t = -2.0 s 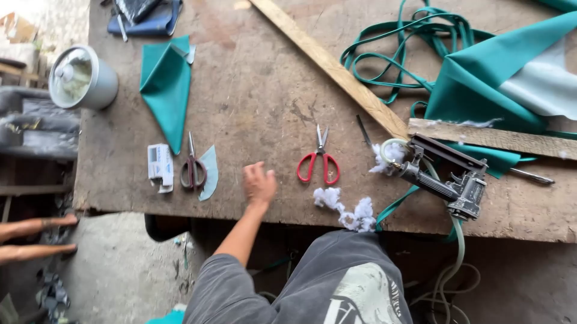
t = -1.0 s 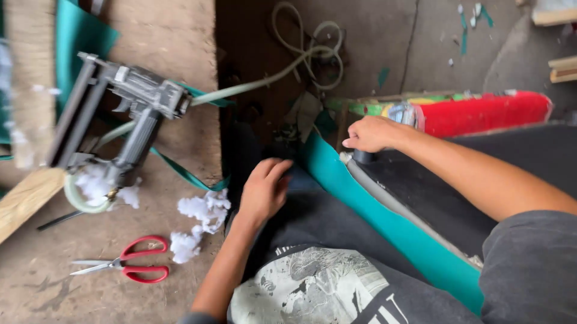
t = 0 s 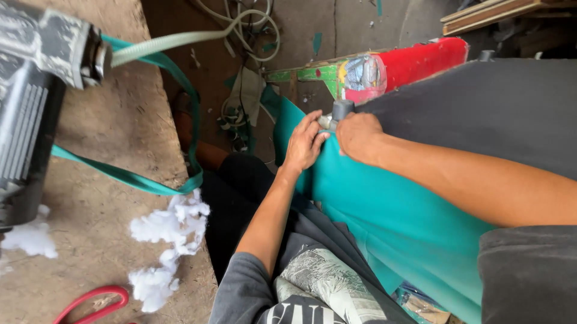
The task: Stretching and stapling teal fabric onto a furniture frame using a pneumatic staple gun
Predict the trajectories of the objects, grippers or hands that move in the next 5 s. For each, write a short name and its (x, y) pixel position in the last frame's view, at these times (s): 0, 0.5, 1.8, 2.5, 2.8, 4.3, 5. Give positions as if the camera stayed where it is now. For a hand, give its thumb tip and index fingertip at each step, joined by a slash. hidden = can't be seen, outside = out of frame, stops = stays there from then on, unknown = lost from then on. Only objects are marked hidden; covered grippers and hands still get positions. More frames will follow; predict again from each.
teal upholstery fabric cover: (397, 221) (407, 222) (448, 251) (479, 244) (473, 233) (471, 230) (468, 225)
left hand: (328, 133)/(321, 133) (331, 137)/(331, 133) (348, 218)/(357, 219) (345, 219)/(343, 219) (339, 208)/(334, 206) (339, 196)/(339, 198) (329, 198)/(325, 202)
right hand: (340, 145)/(348, 130) (347, 141)/(352, 131) (336, 272)/(334, 273) (317, 270)/(319, 270) (318, 274)/(319, 272) (359, 242)/(346, 243) (367, 221)/(337, 222)

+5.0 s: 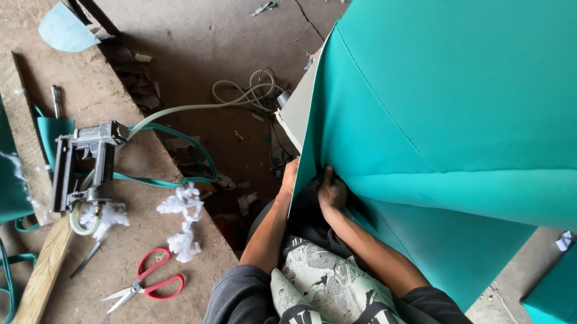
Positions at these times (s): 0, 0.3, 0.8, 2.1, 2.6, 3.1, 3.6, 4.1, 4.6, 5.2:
teal upholstery fabric cover: (428, 121) (432, 127) (420, 121) (382, 130) (368, 120) (339, 117) (304, 126) (307, 123) (309, 121) (297, 124)
left hand: (310, 168)/(307, 172) (307, 169)/(308, 173) (299, 159)/(292, 138) (288, 115)/(284, 110) (285, 111)/(284, 103) (283, 110)/(284, 105) (274, 110)/(277, 107) (274, 100)/(276, 105) (281, 105)/(277, 109) (281, 106)/(279, 113)
right hand: (326, 165)/(319, 182) (329, 164)/(325, 180) (333, 162)/(318, 177) (294, 118)/(292, 105) (277, 113)/(290, 102) (288, 120)/(298, 96) (275, 110)/(290, 100) (290, 101)/(298, 94) (287, 108)/(292, 91) (287, 116)/(291, 107)

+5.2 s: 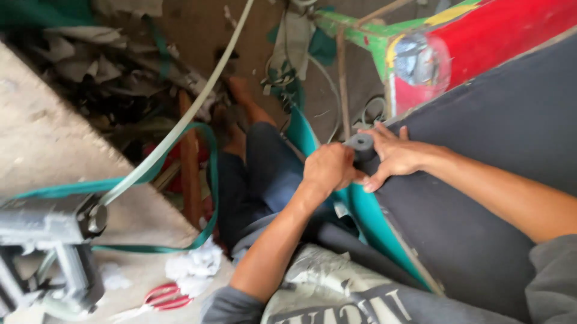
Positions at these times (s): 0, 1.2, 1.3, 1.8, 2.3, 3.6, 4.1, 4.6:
pneumatic staple gun: (52, 248) (103, 258) (209, 219) (319, 200) (323, 200) (3, 197) outside outside
teal upholstery fabric cover: (374, 225) (348, 210) (349, 217) (351, 231) (347, 238) (336, 204) (396, 304) (396, 304)
left hand: (363, 178)/(350, 170) (174, 277)/(145, 257) (226, 254)/(209, 234) (317, 222)/(312, 227) (323, 221)/(318, 225) (48, 276)/outside unknown
right hand: (363, 195)/(360, 132) (356, 194)/(357, 134) (357, 196)/(357, 137) (357, 201)/(358, 142) (359, 203)/(357, 144) (348, 161)/(345, 117) (271, 184)/(275, 181) outside

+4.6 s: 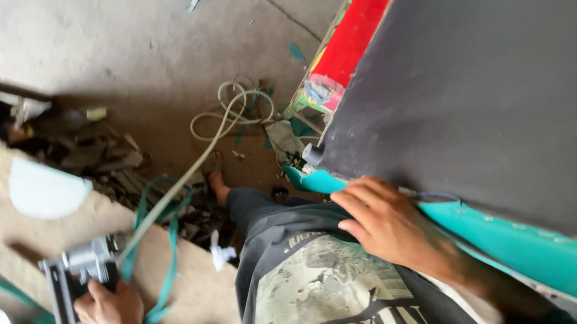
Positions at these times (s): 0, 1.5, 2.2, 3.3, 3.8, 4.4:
pneumatic staple gun: (83, 268) hidden hidden (94, 281) (196, 212) (299, 167)
teal upholstery fabric cover: (478, 229) (419, 268) (385, 245) (356, 211) (354, 198) (447, 215)
left hand: (120, 284)/(92, 281) (359, 193)/(359, 185) (366, 172)/(366, 174) (135, 287)/(85, 282) (206, 233)/(194, 239) (295, 194)/(279, 193)
right hand: (336, 223)/(333, 197) (378, 182)/(375, 175) (365, 183)/(366, 173) (385, 192)/(382, 194) (392, 191)/(382, 192) (384, 196)/(368, 182)

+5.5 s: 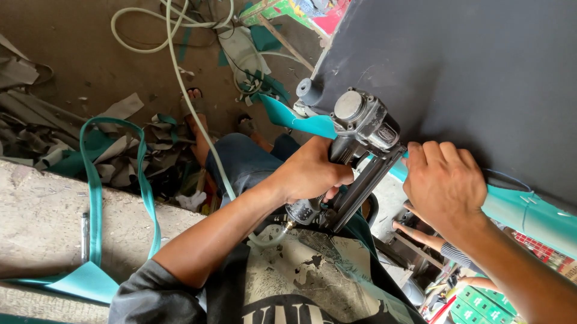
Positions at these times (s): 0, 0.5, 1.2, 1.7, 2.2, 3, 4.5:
pneumatic staple gun: (356, 148) (342, 96) (381, 118) (390, 130) (384, 124) (410, 90) (402, 158)
teal upholstery fabric cover: (509, 207) (426, 191) (521, 237) (522, 241) (523, 237) (477, 201) (486, 207)
left hand: (347, 179)/(334, 180) (377, 163)/(394, 141) (408, 167)/(416, 169) (408, 171)/(422, 175) (412, 169)/(417, 173) (413, 160)/(416, 150) (395, 184)/(388, 187)
right hand: (412, 155)/(413, 148) (453, 174)/(447, 177) (429, 195)/(431, 175) (431, 195)/(429, 181) (438, 185)/(437, 174) (415, 192)/(425, 201) (437, 155)/(431, 174)

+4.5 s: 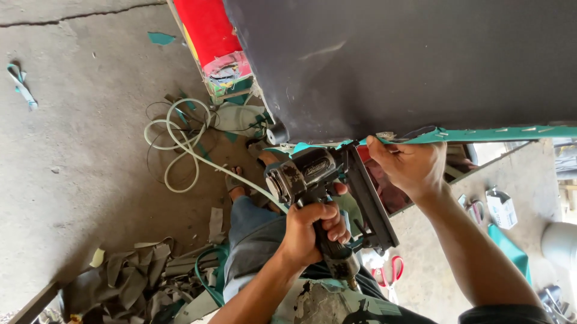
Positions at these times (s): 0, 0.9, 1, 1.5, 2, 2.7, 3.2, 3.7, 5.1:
pneumatic staple gun: (326, 189) (321, 193) (323, 193) (322, 190) (330, 185) (285, 140) (318, 133) (334, 126) (328, 88)
teal upholstery fabric cover: (446, 135) (442, 130) (442, 130) (442, 128) (442, 126) (527, 125) (550, 111) (562, 99) (478, 122)
left hand: (336, 210)/(332, 219) (336, 214)/(330, 224) (337, 214)/(333, 225) (335, 214)/(345, 192) (341, 210)/(351, 193) (321, 172)/(328, 165) (380, 142)/(382, 146) (385, 146)/(381, 142) (393, 140)/(356, 110)
right hand: (369, 134)/(383, 145) (371, 132)/(384, 144) (372, 132)/(386, 142) (372, 130)/(389, 150) (367, 127)/(384, 156) (405, 144)/(403, 151) (404, 151)/(409, 159) (405, 149)/(401, 144) (397, 137)/(406, 149)

